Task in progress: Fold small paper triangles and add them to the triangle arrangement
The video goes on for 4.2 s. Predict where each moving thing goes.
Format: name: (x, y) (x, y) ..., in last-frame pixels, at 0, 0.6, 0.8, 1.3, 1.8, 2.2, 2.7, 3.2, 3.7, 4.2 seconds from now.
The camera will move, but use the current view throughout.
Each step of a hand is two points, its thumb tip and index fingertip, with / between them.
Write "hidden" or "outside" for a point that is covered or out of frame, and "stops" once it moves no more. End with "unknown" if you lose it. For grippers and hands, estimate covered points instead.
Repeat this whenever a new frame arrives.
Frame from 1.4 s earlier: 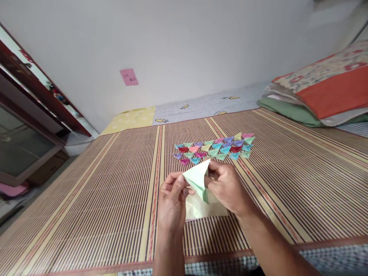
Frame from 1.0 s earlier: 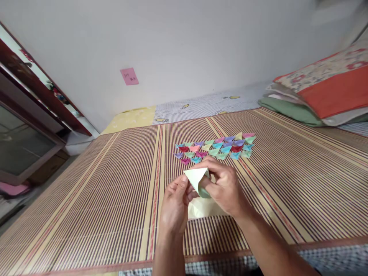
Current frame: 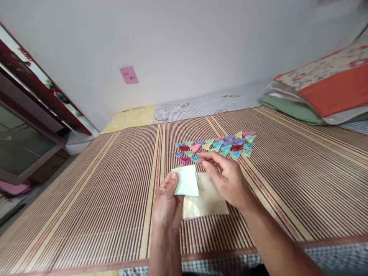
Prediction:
light green folded paper: (186, 181) (187, 176) (187, 176) (195, 182) (196, 190) (199, 189) (201, 195) (195, 188) (189, 191) (192, 189)
left hand: (179, 170)/(183, 169) (187, 174)/(188, 170) (185, 172)/(187, 169) (194, 177)/(196, 174) (196, 179)/(194, 190) (205, 187)/(195, 179) (200, 188)/(204, 187) (192, 181)/(193, 177) (185, 176)/(189, 179) (189, 179)/(189, 185)
right hand: (202, 163)/(194, 162) (191, 179)/(199, 184) (192, 179)/(196, 185) (193, 175)/(198, 179) (193, 177)/(195, 181) (196, 169)/(204, 180) (195, 171)/(205, 181) (197, 165)/(194, 171) (196, 185)/(190, 183) (194, 176)/(200, 185)

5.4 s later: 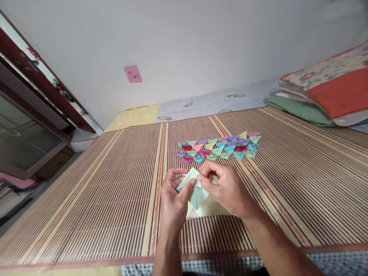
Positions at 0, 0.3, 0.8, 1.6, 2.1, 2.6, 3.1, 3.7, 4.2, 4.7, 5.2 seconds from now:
light green folded paper: (195, 189) (196, 189) (195, 191) (191, 185) (198, 184) (199, 176) (203, 173) (204, 180) (203, 179) (199, 170) (197, 176)
left hand: (197, 179)/(188, 175) (200, 180)/(194, 181) (196, 178)/(194, 186) (190, 175)/(187, 181) (194, 175)/(192, 181) (193, 176)/(193, 183) (193, 177)/(192, 178) (194, 177)/(194, 179) (198, 180)/(194, 185) (202, 181)/(196, 181) (197, 178)/(191, 181)
right hand: (199, 175)/(205, 183) (199, 175)/(204, 183) (198, 175)/(203, 183) (193, 176)/(200, 185) (192, 179)/(202, 185) (197, 172)/(201, 176) (201, 169)/(205, 174) (198, 178)/(206, 183) (208, 168)/(206, 171) (198, 175)/(199, 177) (199, 179)/(210, 187)

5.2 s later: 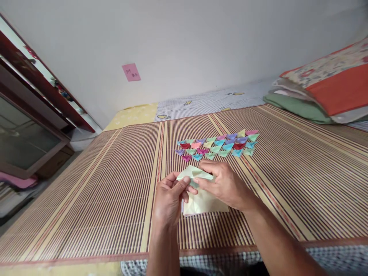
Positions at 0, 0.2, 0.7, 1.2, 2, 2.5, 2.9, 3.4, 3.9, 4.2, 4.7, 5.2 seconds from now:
light green folded paper: (194, 174) (194, 173) (189, 170) (189, 169) (186, 171) (185, 168) (185, 168) (185, 171) (188, 174) (191, 172) (191, 179) (187, 173)
left hand: (193, 176)/(188, 179) (195, 177)/(188, 180) (194, 174)/(188, 172) (194, 173)/(189, 171) (192, 173)/(188, 172) (191, 173)/(189, 180) (187, 171)/(185, 173) (185, 171)/(178, 179) (190, 173)/(182, 181) (189, 172)/(180, 167) (197, 179)/(193, 179) (192, 174)/(190, 176)
right hand: (196, 177)/(206, 184) (195, 173)/(206, 180) (197, 165)/(200, 176) (194, 169)/(191, 170) (192, 169)/(195, 173) (192, 168)/(197, 175) (194, 168)/(198, 176) (193, 170)/(198, 179) (190, 169)/(191, 173) (193, 166)/(195, 172) (193, 172)/(195, 178) (188, 171)/(191, 174)

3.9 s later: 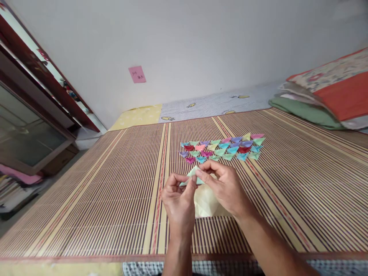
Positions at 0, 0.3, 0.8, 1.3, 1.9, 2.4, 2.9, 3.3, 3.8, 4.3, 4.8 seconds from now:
light green folded paper: (194, 176) (197, 174) (197, 181) (193, 175) (196, 177) (201, 181) (197, 176) (194, 175) (192, 174) (198, 174) (200, 179)
left hand: (196, 175)/(188, 183) (195, 174)/(185, 168) (203, 182)/(198, 181) (198, 176)/(196, 178) (196, 174)/(193, 180) (195, 174)/(193, 182) (192, 175)/(189, 180) (190, 174)/(187, 178) (189, 173)/(185, 176) (192, 175)/(189, 177) (197, 172)/(201, 173)
right hand: (196, 171)/(197, 175) (199, 168)/(201, 174) (199, 174)/(201, 180) (195, 173)/(197, 176) (202, 167)/(203, 177) (198, 170)/(204, 177) (197, 171)/(206, 182) (198, 176)/(201, 183) (198, 175)/(197, 179) (206, 177)/(200, 177) (200, 177)/(191, 177)

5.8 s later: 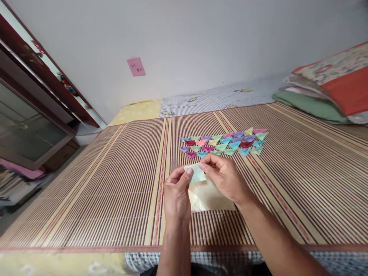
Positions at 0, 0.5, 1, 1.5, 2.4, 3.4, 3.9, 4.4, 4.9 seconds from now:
light green folded paper: (196, 173) (197, 170) (204, 174) (208, 173) (198, 173) (200, 178) (200, 181) (194, 175) (189, 172)
left hand: (194, 169)/(190, 169) (195, 169)/(193, 168) (197, 170)/(203, 174) (201, 169)/(204, 165) (192, 170)/(192, 172) (194, 169)/(196, 171) (195, 170)/(193, 173) (190, 169)/(186, 172) (184, 167)/(182, 171)
right hand: (199, 165)/(201, 171) (202, 161)/(200, 167) (198, 171)/(193, 165) (198, 170)/(197, 168) (198, 167)/(195, 168) (198, 167)/(198, 171) (196, 169)/(196, 169) (192, 174)/(200, 180) (192, 172)/(200, 180)

